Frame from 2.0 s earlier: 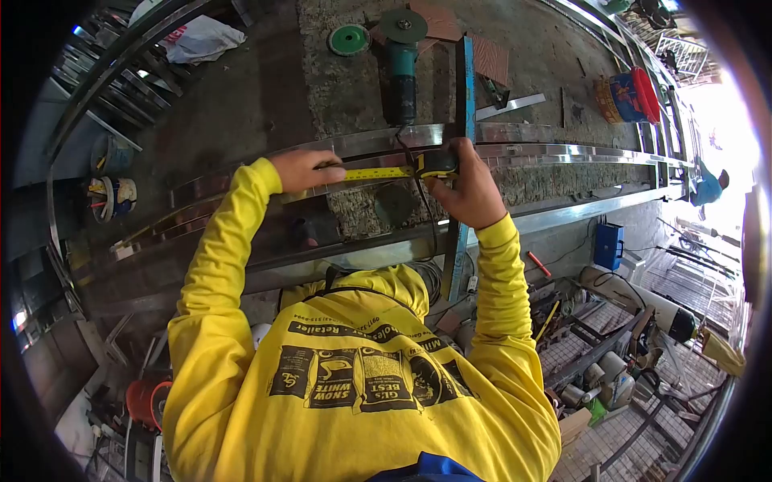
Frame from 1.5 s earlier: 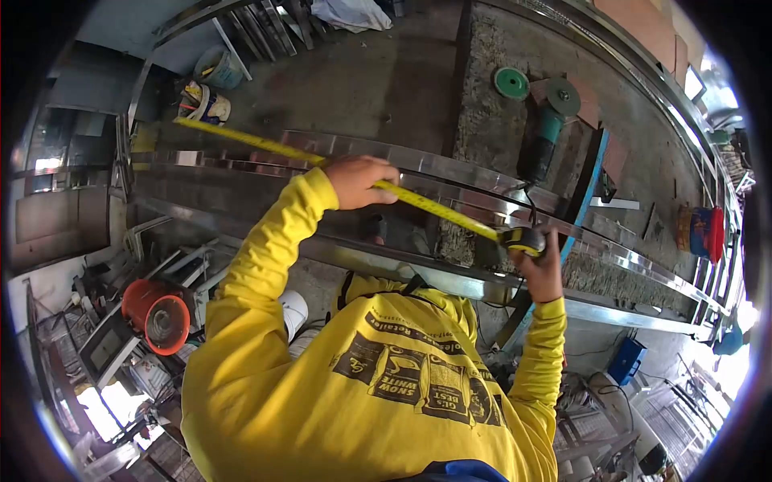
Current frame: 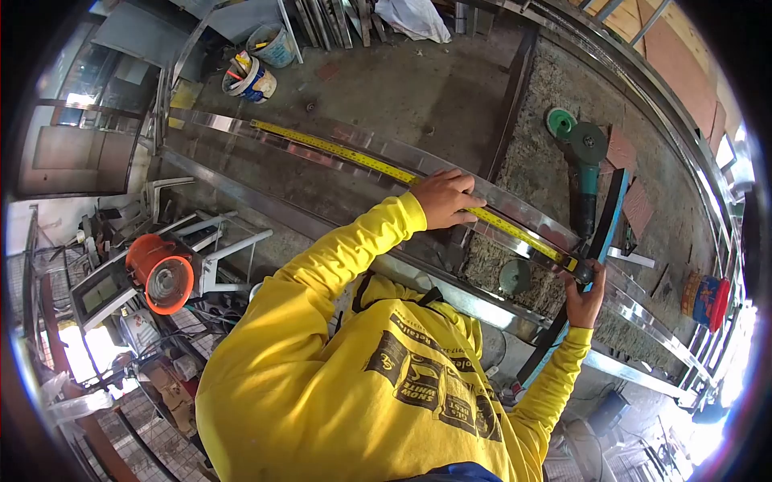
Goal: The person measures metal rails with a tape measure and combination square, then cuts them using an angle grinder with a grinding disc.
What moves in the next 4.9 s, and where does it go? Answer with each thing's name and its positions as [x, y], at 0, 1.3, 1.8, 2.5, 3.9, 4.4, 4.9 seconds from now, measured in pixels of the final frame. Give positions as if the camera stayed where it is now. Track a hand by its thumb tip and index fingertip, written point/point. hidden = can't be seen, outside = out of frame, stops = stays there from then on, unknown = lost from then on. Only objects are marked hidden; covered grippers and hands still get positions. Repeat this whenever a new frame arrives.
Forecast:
left hand: [471, 220]/[482, 201] [503, 221]/[485, 222] [501, 220]/[482, 221] [504, 221]/[485, 224] [476, 201]/[469, 175] [440, 215]/[445, 183] [445, 212]/[448, 184]

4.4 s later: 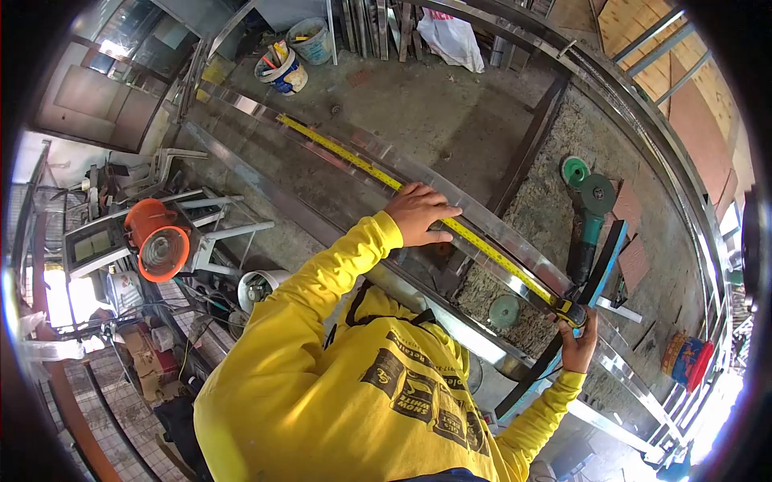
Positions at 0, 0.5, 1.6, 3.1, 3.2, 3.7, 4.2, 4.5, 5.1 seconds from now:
left hand: [447, 239]/[457, 210] [451, 238]/[460, 211] [501, 260]/[480, 246] [500, 260]/[479, 247] [501, 260]/[478, 249] [506, 253]/[489, 243] [543, 290]/[541, 313] [546, 292]/[550, 315] [548, 294]/[554, 321]
right hand: [561, 322]/[580, 307] [561, 323]/[580, 307] [561, 321]/[582, 304] [565, 313]/[582, 301] [566, 314]/[584, 301] [565, 317]/[585, 304] [563, 319]/[586, 306] [563, 319]/[586, 304] [573, 334]/[585, 330]

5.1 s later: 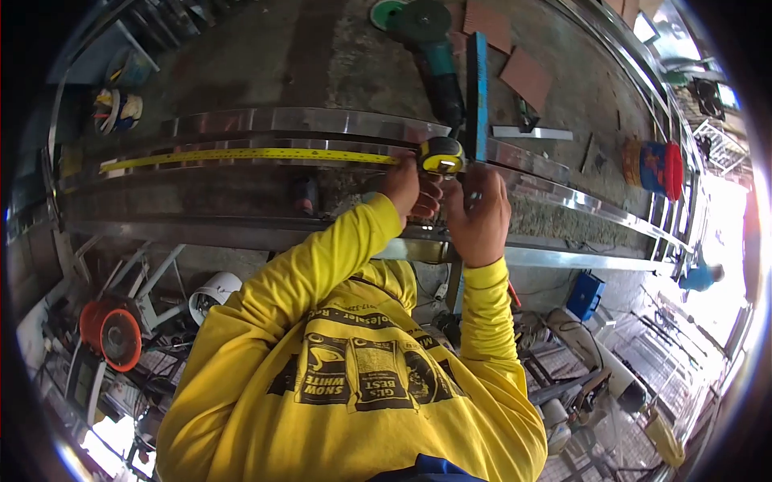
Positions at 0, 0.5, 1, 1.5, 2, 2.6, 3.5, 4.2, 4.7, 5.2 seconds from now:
yellow and black tape measure: [442, 157] [442, 156] [450, 157] [459, 155] [454, 158] stops
loose dark grinding disc: hidden hidden [444, 235] [350, 131] [343, 135] [349, 142] [354, 142] [359, 146] [490, 171] [445, 227]
left hand: [409, 154]/[437, 180] [407, 152]/[435, 179] [413, 151]/[440, 177] [418, 156]/[440, 173] [419, 163]/[438, 181] [415, 167]/[432, 186] [411, 174]/[428, 196] [414, 168]/[426, 191] [422, 156]/[438, 191] [417, 155]/[433, 179]
right hand: [455, 186]/[471, 173] [377, 204]/[387, 186] [453, 225]/[447, 221] [340, 134]/[354, 123] [330, 142]/[346, 135] [331, 148]/[347, 146] [330, 143]/[341, 140] [328, 144]/[342, 137] [460, 159]/[465, 154] [423, 217]/[430, 208]

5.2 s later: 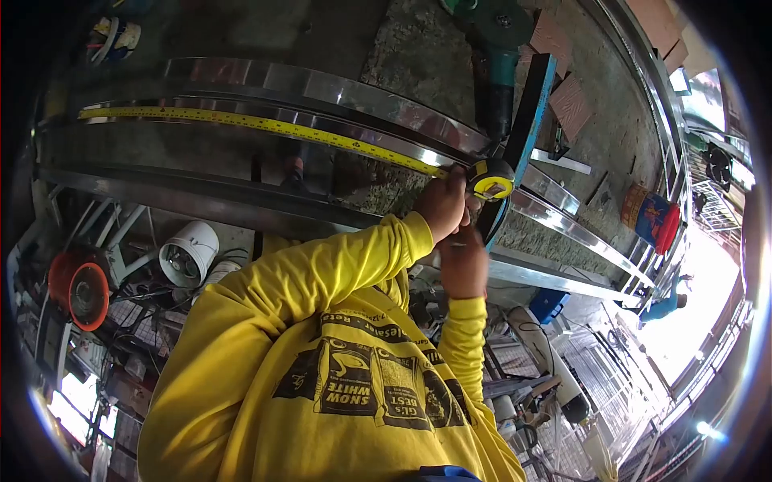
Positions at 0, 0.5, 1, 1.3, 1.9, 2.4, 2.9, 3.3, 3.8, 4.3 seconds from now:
yellow and black tape measure: [491, 181] [483, 196] [559, 245] [628, 317] [549, 236] [521, 216] [489, 190] [492, 183] [491, 186] [412, 245]
loose dark grinding disc: [460, 239] [453, 228] [447, 217] stops
left hand: [459, 169]/[468, 196] [438, 169]/[447, 190] [241, 101]/[272, 105] [289, 82]/[323, 95] [180, 87]/[209, 100] [181, 90]/[205, 106] [289, 143]/[278, 130] [340, 152]/[352, 133] [339, 149]/[350, 125] [243, 231]/[236, 227]
right hand: [448, 233]/[456, 224] [468, 209]/[485, 180] [537, 246]/[569, 221] [619, 311]/[652, 312] [533, 236]/[562, 216] [500, 221]/[530, 198] [477, 200]/[498, 176] [478, 193]/[498, 168] [479, 199]/[498, 174] [395, 251]/[417, 232]

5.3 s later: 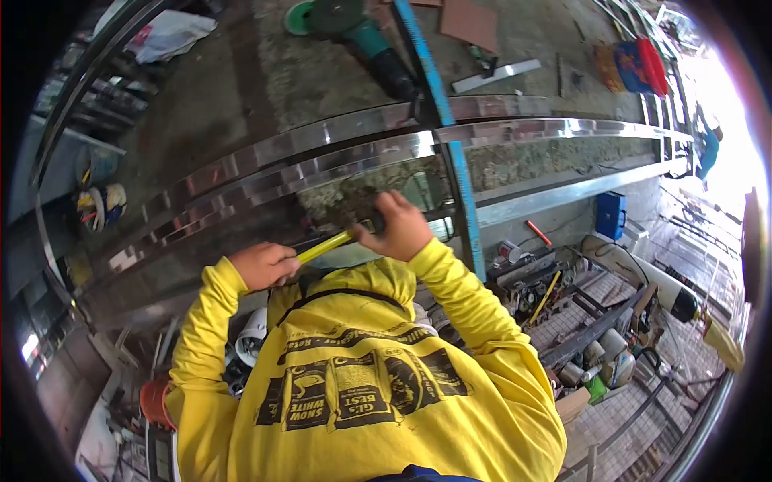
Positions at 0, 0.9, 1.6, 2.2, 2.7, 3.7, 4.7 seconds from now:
yellow and black tape measure: [370, 224] [372, 181] stops
combination square with steel blade and black head: [493, 75] [490, 74] [267, 126] [265, 149] [274, 141] stops
left hand: [299, 262]/[290, 273] [350, 218]/[334, 194] [269, 242]/[284, 183] [259, 177]/[246, 133] [276, 191]/[281, 163] [277, 191]/[286, 163] [278, 191]/[288, 163]
right hand: [359, 231]/[380, 209] [466, 67]/[484, 52] [322, 221]/[292, 202] [292, 196]/[302, 212] [296, 200]/[307, 211] [298, 199]/[304, 212] [411, 202]/[434, 182]

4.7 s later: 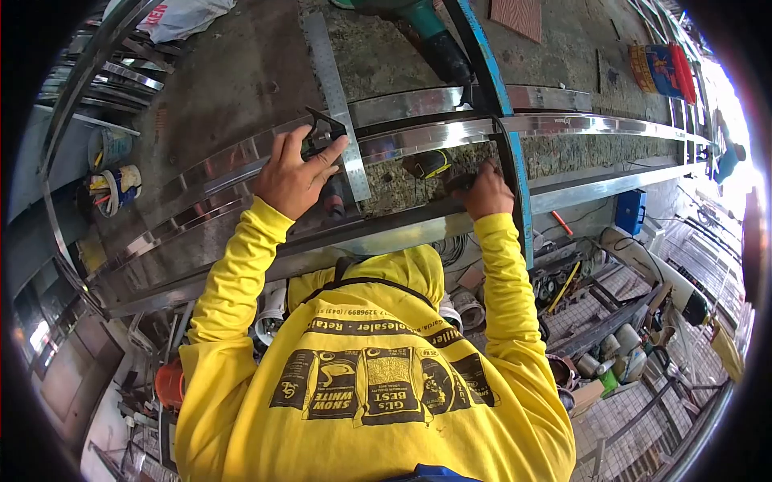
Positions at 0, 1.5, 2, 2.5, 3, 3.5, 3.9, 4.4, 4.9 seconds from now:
loose dark grinding disc: [466, 187] [359, 123] [364, 142] [368, 159] hidden hidden hidden hidden hidden
left hand: [332, 170]/[347, 140] [328, 168]/[348, 141] [329, 168]/[346, 140] [328, 167]/[346, 140] [327, 167]/[337, 139] [328, 167]/[338, 139] [327, 167]/[339, 140] [328, 167]/[339, 140] [292, 182]/[279, 137]
right hand: [461, 187]/[484, 168] [355, 129]/[368, 126] [361, 146]/[374, 146] [365, 164]/[375, 158] [393, 184]/[360, 123] [393, 198]/[382, 188] [387, 190]/[368, 141] [386, 204]/[361, 168] [352, 185]/[350, 195]

